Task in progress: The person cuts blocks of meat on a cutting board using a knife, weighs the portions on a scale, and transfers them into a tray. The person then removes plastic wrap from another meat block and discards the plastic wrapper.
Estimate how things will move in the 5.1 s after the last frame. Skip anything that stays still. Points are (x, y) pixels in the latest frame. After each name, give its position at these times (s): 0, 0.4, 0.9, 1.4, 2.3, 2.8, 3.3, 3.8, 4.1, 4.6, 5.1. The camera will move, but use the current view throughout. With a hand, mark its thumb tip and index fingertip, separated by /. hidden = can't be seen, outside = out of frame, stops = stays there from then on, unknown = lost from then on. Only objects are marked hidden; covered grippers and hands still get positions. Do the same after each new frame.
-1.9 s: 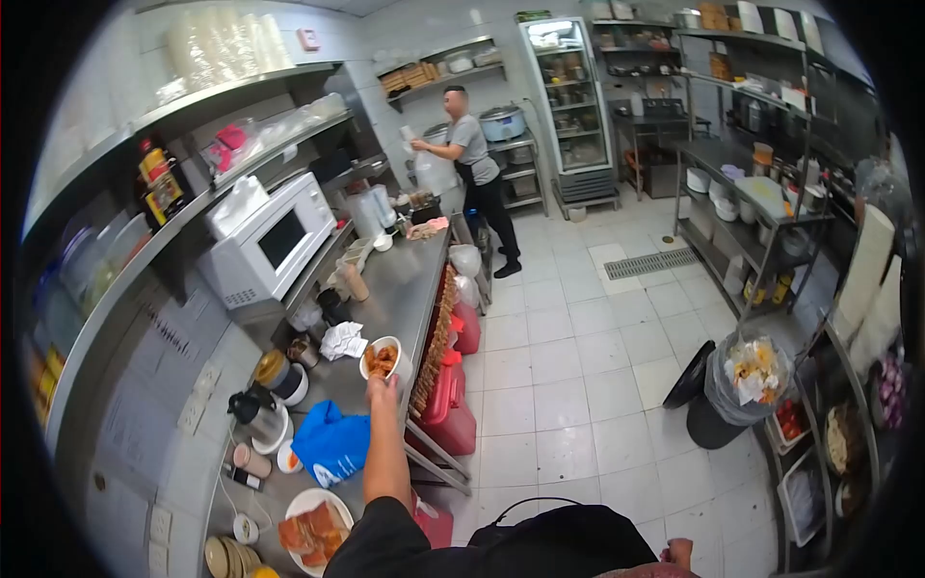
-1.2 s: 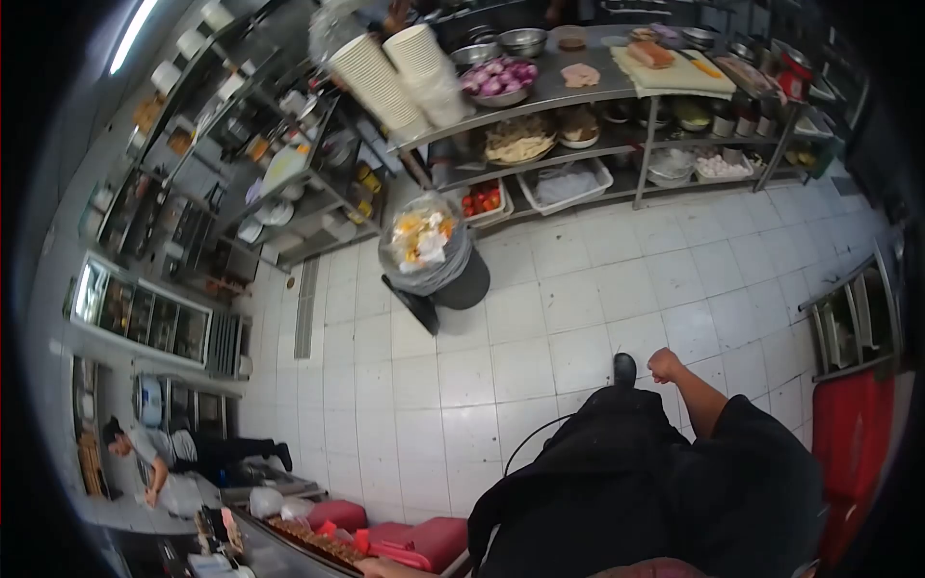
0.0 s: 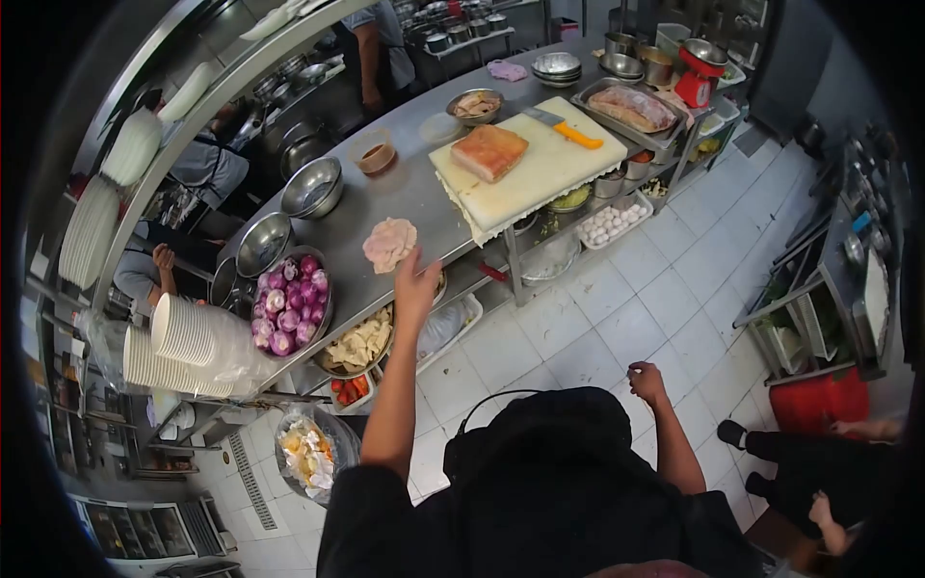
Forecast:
long knife with orange handle: (561, 127) (561, 127) (542, 117) (581, 133) (593, 151) (596, 156) (617, 158) (617, 154) (614, 155) (555, 150) (552, 155)
pork belly block with reddish skin: (488, 152) (488, 152) (489, 161) (500, 155) (501, 147) (503, 167) (536, 151) (521, 158) (523, 143) (523, 157) (524, 158)
left hand: (437, 260)/(418, 244) (475, 139)/(453, 133) (483, 139)/(469, 140) (480, 157)/(453, 152) (478, 145)/(452, 138) (533, 149)/(495, 127) (540, 146)/(523, 121) (539, 170)/(525, 180) (550, 161)/(537, 165) (505, 142)/(494, 138) (486, 138)/(478, 135)
right hand: (628, 368)/(627, 364) (624, 227)/(622, 220) (564, 143)/(562, 127) (597, 148)/(594, 136) (616, 165)/(607, 157) (617, 172)/(611, 169) (634, 172)/(629, 172) (637, 170)/(632, 169) (630, 171)/(632, 170) (578, 169)/(582, 163) (574, 174)/(581, 170)

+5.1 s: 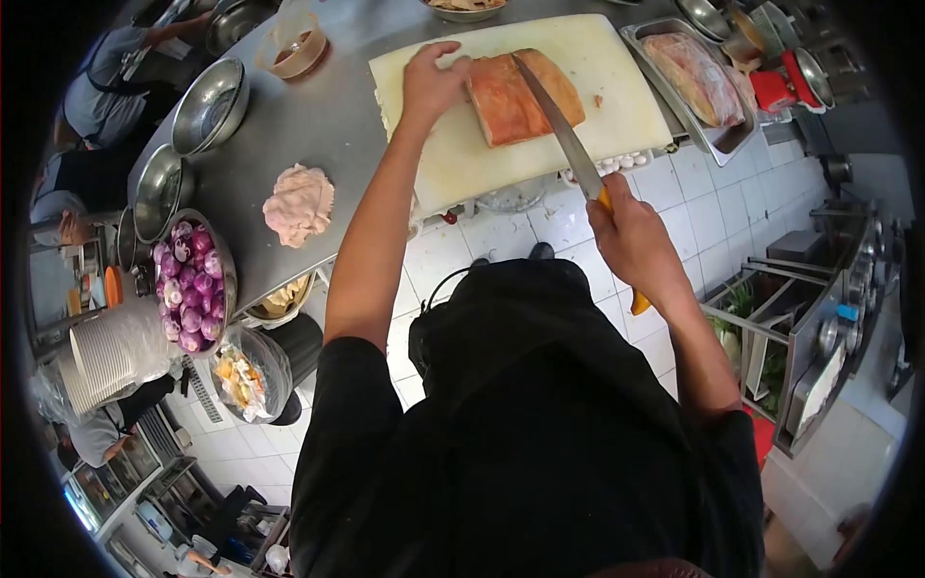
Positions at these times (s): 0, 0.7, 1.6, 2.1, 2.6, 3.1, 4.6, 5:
long knife with orange handle: (572, 152) (555, 148) (558, 146) (558, 143) (559, 137) (548, 114) (539, 121) (537, 118)
pork belly block with reddish skin: (522, 97) (529, 100) (531, 99) (532, 102) (531, 101) (531, 100) (509, 110) (509, 110)
left hand: (470, 58)/(458, 45) (501, 63)/(489, 52) (509, 61)/(499, 47) (508, 65)/(500, 52) (501, 55)/(496, 53) (506, 58)/(501, 57) (548, 29)/(557, 29) (549, 33)/(559, 27)
right hand: (595, 204)/(609, 197) (575, 214)/(586, 213) (576, 211)/(588, 209) (578, 212)/(590, 213) (582, 206)/(597, 207) (564, 148)/(579, 153) (561, 159)/(563, 155) (562, 161)/(561, 152)

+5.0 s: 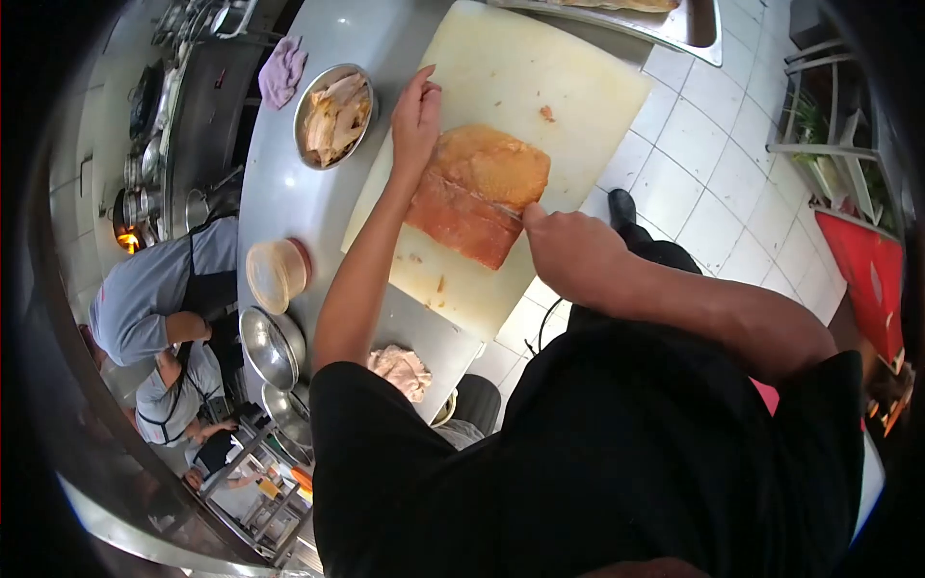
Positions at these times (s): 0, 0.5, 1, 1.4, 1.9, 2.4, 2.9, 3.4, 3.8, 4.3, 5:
long knife with orange handle: (503, 208) (512, 201) (613, 256) (689, 257) (760, 159) (770, 136) (792, 84) (802, 35) (789, 23) stops
pork belly block with reddish skin: (477, 192) (475, 192) (423, 203) (386, 207) (395, 213) stops
thick pork chunk with tan skin: hidden hidden (490, 169) (490, 169) (486, 118) (457, 102) hidden hidden hidden hidden hidden
left hand: (431, 87)/(432, 67) (428, 118)/(397, 90) (477, 212)/(435, 184) (463, 194)/(394, 189) (511, 148)/(427, 92) (490, 99)/(429, 83) unknown
right hand: (558, 234)/(551, 221) (550, 221)/(548, 212) (672, 296)/(679, 287) (728, 301)/(734, 293) (794, 199)/(797, 198) (805, 172)/(809, 172) (812, 114)/(813, 121) (821, 61)/(822, 68) (812, 49)/(813, 56) (809, 51)/(809, 58) (806, 43)/(807, 51)

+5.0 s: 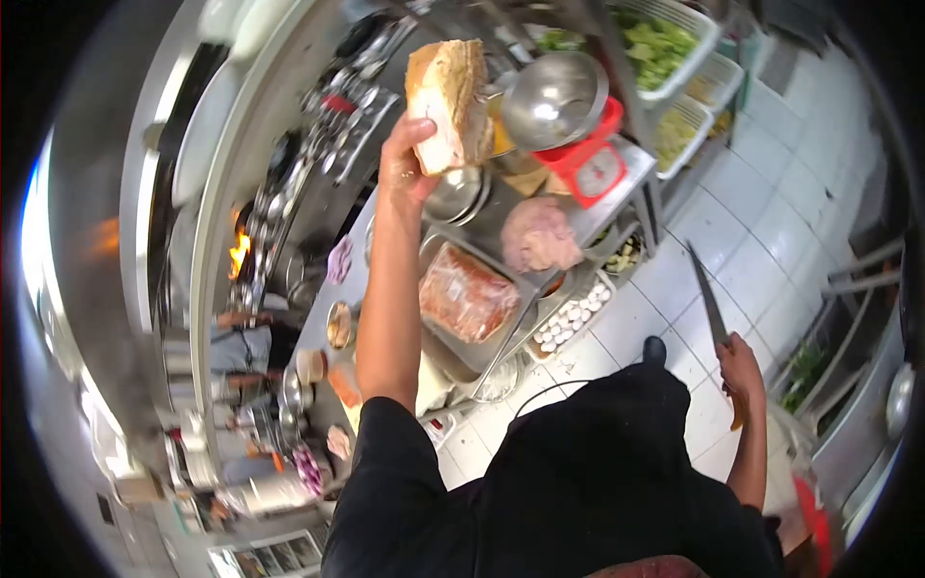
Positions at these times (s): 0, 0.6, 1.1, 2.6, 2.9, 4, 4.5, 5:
long knife with orange handle: (714, 318) (495, 382) (382, 437) (373, 422) (381, 425) (399, 419) (433, 432) (442, 425)
thick pork chunk with tan skin: (448, 104) (372, 390) (374, 399) (374, 395) (375, 395) (373, 394) (371, 391) (378, 380)
left hand: (429, 123)/(448, 91) (375, 405)/(360, 370) (374, 405)/(360, 395) (368, 392)/(365, 389) (369, 393)/(366, 389) (369, 393)/(366, 389) (367, 393)/(362, 386) (385, 384)/(365, 357)
right hand: (721, 341)/(723, 347) (517, 425)/(526, 423) (398, 459)/(399, 451) (380, 434)/(386, 429) (387, 440)/(394, 435) (405, 433)/(408, 423) (449, 461)/(453, 448) (465, 461)/(472, 453)

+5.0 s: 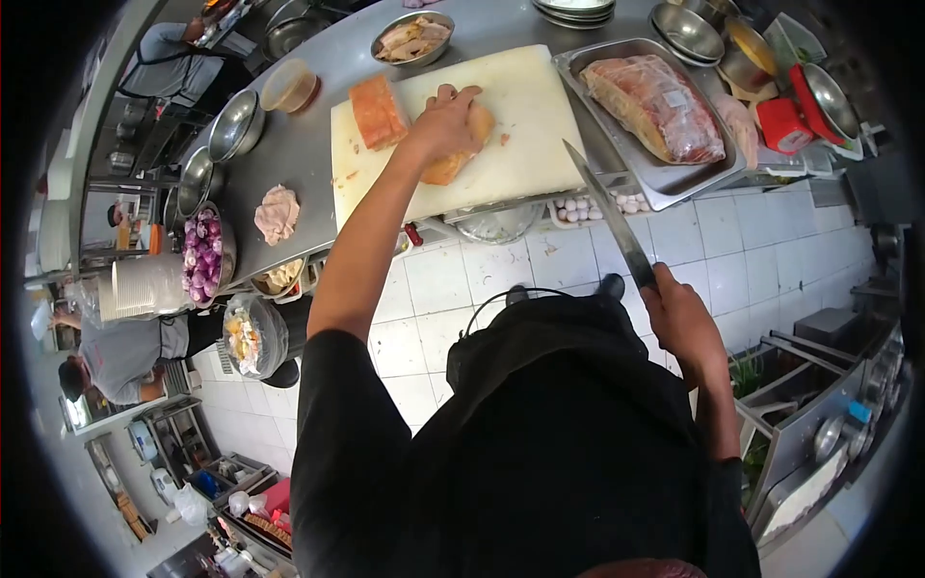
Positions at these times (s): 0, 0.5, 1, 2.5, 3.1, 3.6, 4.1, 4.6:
long knife with orange handle: (619, 228) (705, 215) (736, 211) (784, 264) (702, 188) (528, 112) (566, 145) (566, 145)
thick pork chunk with tan skin: (471, 123) (488, 101) (488, 101) (488, 101) (488, 101) (472, 102) (523, 48) (803, 54)
small square pork piece: (441, 168) (437, 165) (518, 75) (823, 102) (823, 102) (823, 102) (817, 109) (810, 110)
left hand: (479, 133)/(469, 83) (417, 163)/(440, 115) (532, 91)/(509, 50) (813, 70)/(806, 29) (494, 120)/(473, 65) (482, 116)/(455, 86) (518, 51)/(518, 40) (812, 56)/(793, 43)
right hand: (648, 291)/(655, 284) (736, 267)/(737, 261) (762, 266)/(762, 258) (785, 311)/(783, 310) (728, 238)/(728, 227) (552, 157)/(553, 140) (819, 82)/(829, 75) (820, 93)/(824, 92)

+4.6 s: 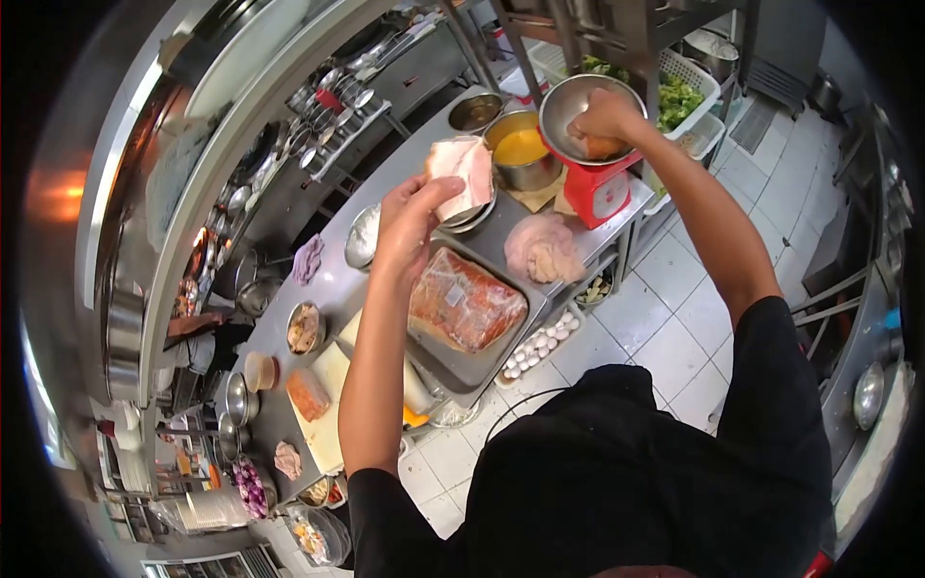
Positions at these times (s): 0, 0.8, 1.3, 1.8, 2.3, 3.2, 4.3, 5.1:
thick pork chunk with tan skin: (460, 176) (596, 138) (595, 139) (595, 139) (599, 136) (419, 248) (343, 484) (366, 404)
small square pork piece: (601, 143) (722, 212) (712, 285) (705, 296) (702, 305) (657, 299) (338, 423) (338, 423)
left hand: (454, 177)/(452, 171) (611, 153)/(573, 116) (578, 128)/(542, 84) (594, 133)/(562, 85) (610, 149)/(586, 100) (381, 265)/(408, 207) (334, 488)/(326, 471) (373, 414)/(344, 390)
right hand: (578, 126)/(595, 106) (746, 194)/(736, 193) (733, 272)/(726, 266) (724, 285)/(720, 279) (719, 295)/(715, 287) (663, 288)/(656, 268) (342, 417)/(346, 394) (426, 431)/(432, 416)

